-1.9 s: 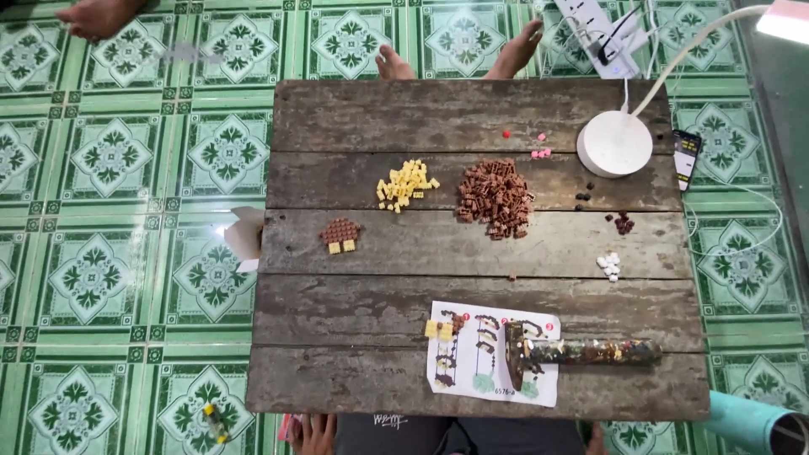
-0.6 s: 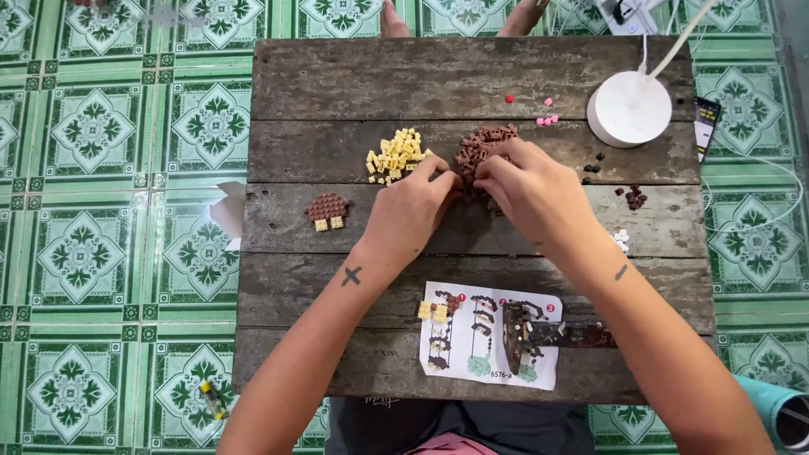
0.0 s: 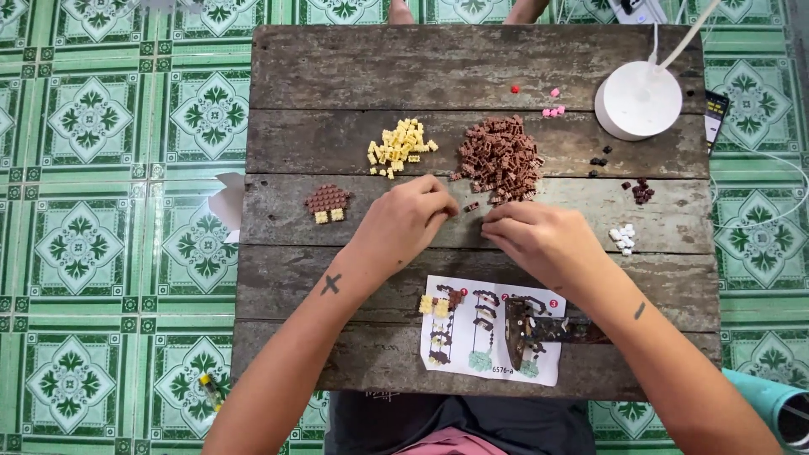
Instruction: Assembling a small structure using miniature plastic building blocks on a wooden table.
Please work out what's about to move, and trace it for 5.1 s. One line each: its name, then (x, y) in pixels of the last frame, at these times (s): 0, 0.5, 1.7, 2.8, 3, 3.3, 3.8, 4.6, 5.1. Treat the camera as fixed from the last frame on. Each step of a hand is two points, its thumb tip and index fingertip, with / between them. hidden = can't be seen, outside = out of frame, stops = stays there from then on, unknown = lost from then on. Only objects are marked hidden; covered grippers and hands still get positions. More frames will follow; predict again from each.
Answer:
small brown brick: (471, 207) (474, 206) (464, 221) (463, 192) (466, 189) (468, 195) stops
left hand: (444, 210)/(449, 213) (448, 211)/(452, 204) (453, 221)/(451, 226) (451, 198)/(464, 185) (454, 195)/(462, 177) (459, 196)/(465, 179) stops
right hand: (495, 234)/(494, 231) (488, 218)/(488, 212) (474, 228)/(474, 224) (483, 192)/(471, 185) (484, 197)/(474, 183) (481, 207)/(472, 190) stops

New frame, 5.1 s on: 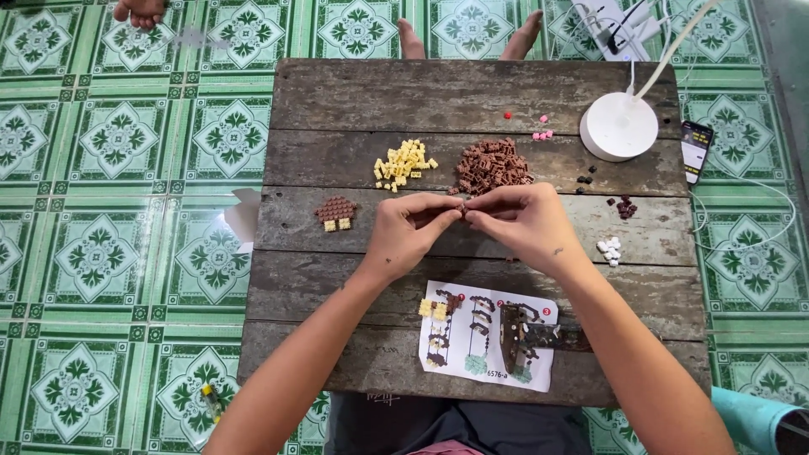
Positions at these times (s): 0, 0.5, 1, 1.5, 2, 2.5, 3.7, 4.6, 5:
small brown brick: (464, 209) (464, 210) (465, 208) (467, 210) (470, 218) (483, 223) (480, 251) stops
left hand: (456, 212)/(462, 197) (458, 211)/(462, 195) (459, 208)/(464, 195) (460, 211)/(466, 197) (457, 225)/(466, 208) (430, 307)/(426, 287) (442, 318)/(423, 297) (435, 315)/(435, 306) (438, 315)/(436, 303)
right hand: (472, 218)/(466, 203) (474, 217)/(466, 203) (477, 217)/(467, 202) (476, 216)/(470, 201) (480, 220)/(476, 209) (488, 229)/(486, 219) (488, 260)/(479, 249) stops

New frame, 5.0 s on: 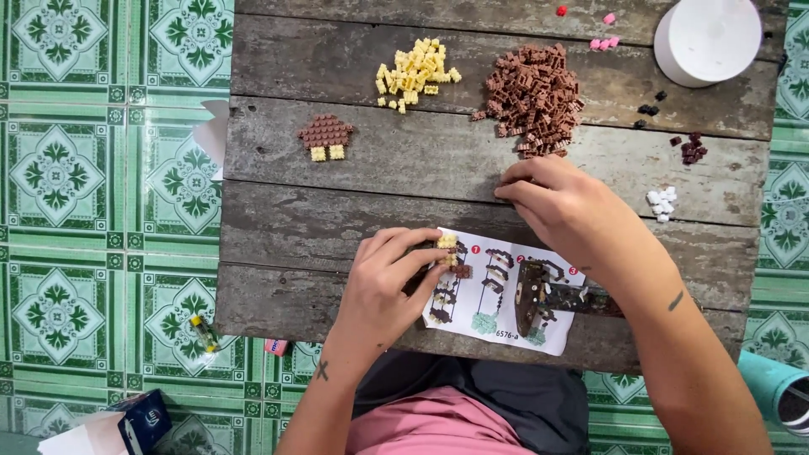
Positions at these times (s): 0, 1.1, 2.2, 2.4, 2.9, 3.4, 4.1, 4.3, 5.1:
yellow and brown partial block assembly: (450, 254) (452, 257) (435, 257) (418, 257) (441, 310) stops
small brown brick: (498, 193) (452, 233) (424, 237) (406, 236) hidden hidden hidden hidden hidden
small brown brick: (478, 115) (478, 115) (474, 122) (475, 173) (484, 262) (489, 266) (450, 290) (444, 291) (444, 293)
left hand: (446, 267)/(444, 253) (442, 265)/(443, 247) (440, 278)/(424, 261) (421, 276)/(408, 263) (446, 328)/(433, 312) (438, 330)/(430, 304) (440, 320)/(434, 305) stops
right hand: (512, 206)/(501, 191) (467, 233)/(466, 236) (479, 133)/(488, 123) (480, 184)/(479, 177) (488, 273)/(486, 262) (492, 272)/(490, 267) (455, 292)/(458, 296) stops

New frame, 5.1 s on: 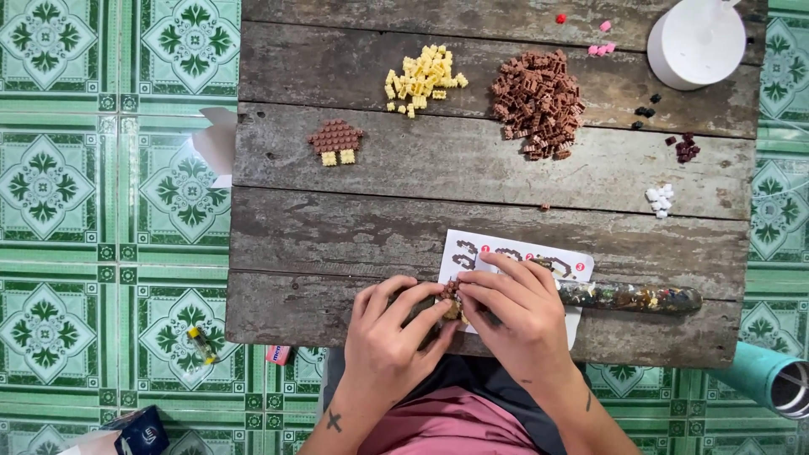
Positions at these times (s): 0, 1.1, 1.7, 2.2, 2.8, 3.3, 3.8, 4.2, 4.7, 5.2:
small brown brick: hidden (538, 152) (528, 190) (502, 266) (489, 262) (464, 282) (458, 285) hidden hidden hidden
small brown brick: hidden hidden hidden hidden hidden hidden hidden hidden (526, 168) (490, 268)
left hand: (454, 314)/(448, 304) (456, 324)/(448, 289) (453, 324)/(446, 299) (457, 328)/(448, 301) (458, 316)/(450, 292) (455, 314)/(447, 292) (455, 316)/(449, 292) (459, 316)/(451, 295) (454, 323)/(452, 299) (455, 316)/(453, 287)
right hand: (462, 289)/(464, 292) (546, 158)/(554, 157) (534, 198)/(535, 196) (503, 271)/(509, 266) (498, 273)/(494, 265) (469, 284)/(474, 288) (463, 289)/(467, 290) (493, 231)/(495, 227) (524, 170)/(533, 171) (500, 281)/(492, 275)

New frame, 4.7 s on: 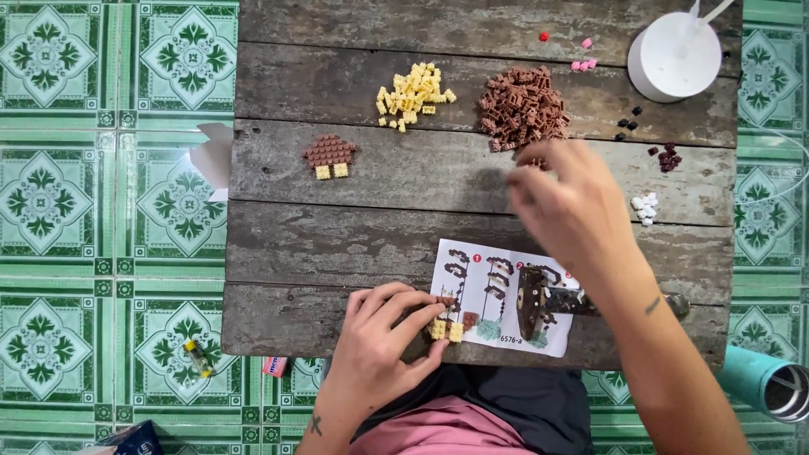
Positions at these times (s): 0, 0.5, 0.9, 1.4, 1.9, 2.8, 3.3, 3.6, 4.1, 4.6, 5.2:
yellow and brown partial block assembly: (450, 322) (450, 315) (448, 315) (448, 314) (449, 314) (452, 317) (448, 308) stops
small brown brick: (511, 181) (478, 278) (457, 294) (455, 296) (456, 296) hidden hidden hidden hidden hidden hidden
small brown brick: hidden hidden hidden hidden hidden (529, 158) (473, 285) (475, 284) (474, 287) (462, 294) (462, 292)
left hand: (443, 333)/(440, 310) (443, 327)/(441, 297) (442, 326)/(440, 297) (442, 327)/(440, 298) (445, 327)/(440, 298) (438, 328)/(443, 310) (436, 316)/(441, 301) (437, 316)/(443, 296) (451, 320)/(442, 294) stops
right hand: (509, 183)/(518, 184) (487, 291)/(480, 285) (462, 298)/(466, 301) (463, 302)/(466, 304) (461, 304)/(465, 302) (531, 167)/(550, 163) (484, 293)/(484, 285) (502, 290)/(479, 283) (486, 292)/(481, 289) (474, 303)/(468, 295) (473, 304)/(467, 294)

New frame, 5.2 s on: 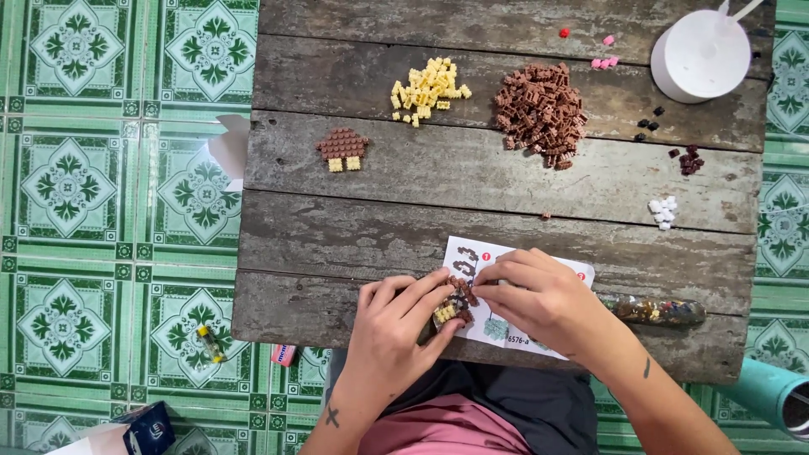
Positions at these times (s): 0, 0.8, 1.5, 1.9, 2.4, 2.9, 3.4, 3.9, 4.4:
yellow and brown partial block assembly: (453, 306) (435, 293) (432, 282) (430, 284) (436, 287) (438, 283) (439, 282) (440, 281) (429, 269)
tiny brown stud block: (546, 215) (546, 215) (546, 215) (546, 215) (546, 215) (546, 215) (538, 211) (581, 176) hidden
left hand: (459, 317)/(450, 290) (446, 310)/(435, 280) (444, 302)/(448, 269) (441, 301)/(446, 274) (438, 308)/(439, 261) (422, 301)/(434, 261) (437, 296)/(436, 260) (446, 302)/(434, 256) (443, 288)/(423, 249)
right hand: (482, 302)/(476, 292) (499, 310)/(493, 300) (502, 306)/(499, 299) (503, 306)/(498, 300) (526, 295)/(521, 278) (556, 219)/(553, 206) (545, 224)/(540, 205) (588, 189)/(580, 180) (563, 147)/(575, 132)

